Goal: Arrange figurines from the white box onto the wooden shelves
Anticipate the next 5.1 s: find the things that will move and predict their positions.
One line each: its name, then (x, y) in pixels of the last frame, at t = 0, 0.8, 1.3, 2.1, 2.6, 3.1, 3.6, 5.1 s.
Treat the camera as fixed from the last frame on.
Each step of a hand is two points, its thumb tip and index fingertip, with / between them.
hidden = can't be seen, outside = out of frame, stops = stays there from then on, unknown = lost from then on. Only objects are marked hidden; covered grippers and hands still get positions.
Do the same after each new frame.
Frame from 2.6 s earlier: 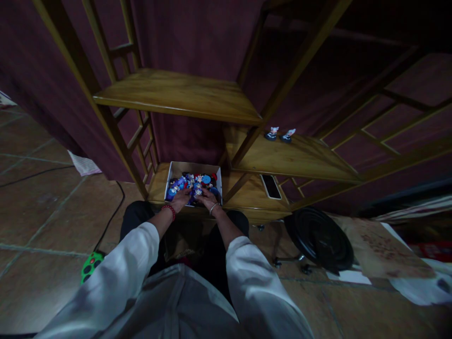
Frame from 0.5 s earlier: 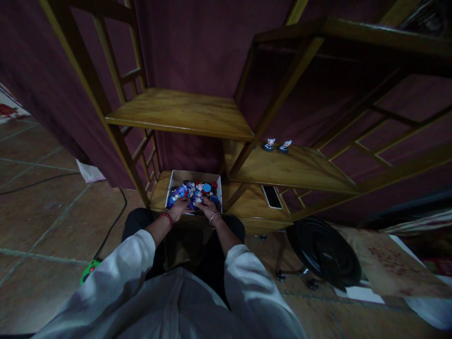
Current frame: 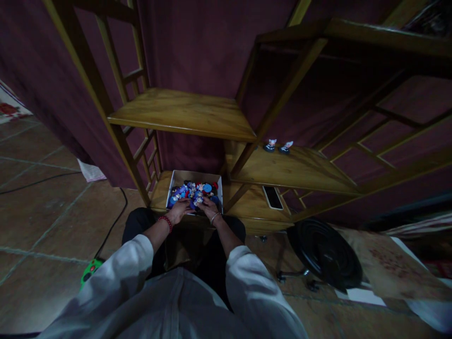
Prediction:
left hand: (192, 202)/(191, 201) (190, 200)/(189, 198) (189, 198)/(189, 197) (190, 197)/(190, 192) stops
right hand: (196, 204)/(198, 197) (195, 200)/(196, 194) (195, 199)/(196, 192) (197, 196)/(198, 188) stops

